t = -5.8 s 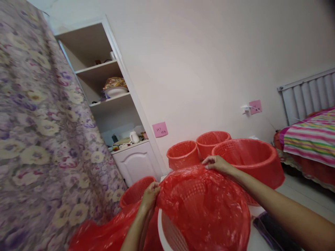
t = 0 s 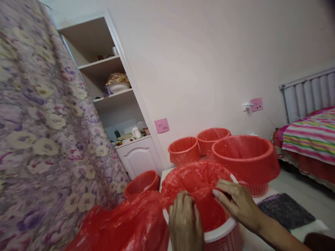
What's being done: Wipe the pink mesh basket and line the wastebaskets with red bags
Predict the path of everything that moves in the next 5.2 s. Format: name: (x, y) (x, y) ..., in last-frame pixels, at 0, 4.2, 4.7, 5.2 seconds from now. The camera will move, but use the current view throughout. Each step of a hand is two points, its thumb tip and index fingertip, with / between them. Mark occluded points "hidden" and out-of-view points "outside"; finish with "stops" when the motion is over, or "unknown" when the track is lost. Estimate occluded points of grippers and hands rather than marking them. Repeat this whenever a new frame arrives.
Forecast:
red plastic bag: (198, 188) (200, 200) (201, 202) (207, 207)
pink mesh basket: (206, 216) (201, 209) (202, 212) (209, 217)
right hand: (213, 191)/(222, 204) (248, 192)/(250, 187) (249, 216)/(249, 207) (251, 221)/(247, 209)

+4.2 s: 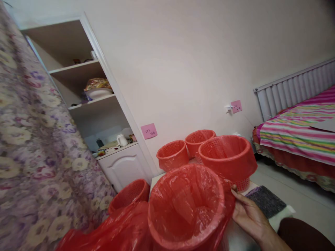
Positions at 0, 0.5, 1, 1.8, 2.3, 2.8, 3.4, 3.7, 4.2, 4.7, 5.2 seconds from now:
red plastic bag: (187, 206) (190, 208) (195, 212) (196, 217) (196, 216) (195, 215) (194, 215) (195, 215) (196, 215) (199, 214) (199, 214)
pink mesh basket: (188, 216) (191, 218) (197, 223) (198, 228) (197, 224) (197, 224) (197, 225) (198, 225) (199, 224) (202, 223) (202, 223)
right hand: (230, 192)/(232, 187) (233, 215)/(233, 206) (235, 220)/(232, 208) (234, 219)/(230, 210) (229, 208)/(228, 203) (230, 210)/(227, 204) (235, 230)/(232, 226) (236, 230)/(238, 231) (235, 247)/(236, 250) outside/(234, 246) unknown

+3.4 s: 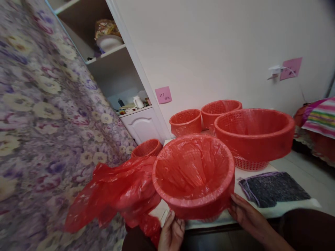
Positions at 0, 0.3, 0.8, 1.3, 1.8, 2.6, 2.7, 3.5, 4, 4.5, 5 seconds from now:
left hand: (177, 213)/(173, 209) (179, 215)/(174, 209) (191, 225)/(188, 218) (192, 228)/(188, 220) (195, 236)/(193, 225) (192, 225)/(189, 220) (192, 225)/(189, 221) (173, 213)/(170, 218) (170, 205)/(168, 205) (171, 203)/(168, 194) (168, 203)/(174, 203)
right hand: (230, 197)/(228, 193) (232, 197)/(233, 198) (226, 209)/(226, 210) (227, 213)/(226, 208) unknown

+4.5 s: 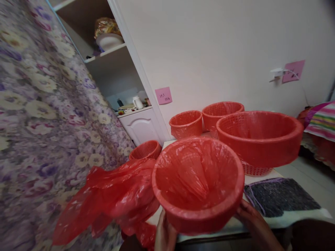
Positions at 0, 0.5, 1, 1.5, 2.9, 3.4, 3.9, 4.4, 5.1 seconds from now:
left hand: (170, 211)/(168, 201) (168, 211)/(174, 211) (178, 217)/(173, 210) (175, 212)/(171, 200) (182, 219)/(182, 217) (179, 214)/(176, 211) (171, 198)/(170, 190) (177, 213)/(179, 209) (186, 217)/(182, 215)
right hand: (236, 204)/(231, 196) (242, 188)/(238, 185) (236, 194)/(235, 189) (234, 194)/(234, 188) (245, 198)/(241, 202) (240, 202)/(239, 199) (244, 197)/(238, 192) (236, 182)/(234, 175) (235, 192)/(234, 185)

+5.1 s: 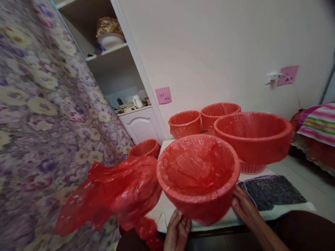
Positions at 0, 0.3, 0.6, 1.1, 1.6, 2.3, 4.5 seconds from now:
left hand: (183, 211)/(179, 210) (183, 211)/(180, 205) (182, 212)/(180, 211) (187, 216)/(183, 214) (190, 219)/(187, 217) (175, 204)/(174, 200) (170, 213)/(169, 211)
right hand: (229, 188)/(229, 181) (232, 191)/(230, 184) (233, 191)/(233, 186) (231, 198)/(230, 195) (231, 205)/(229, 200) (232, 194)/(232, 192) (225, 178)/(223, 175)

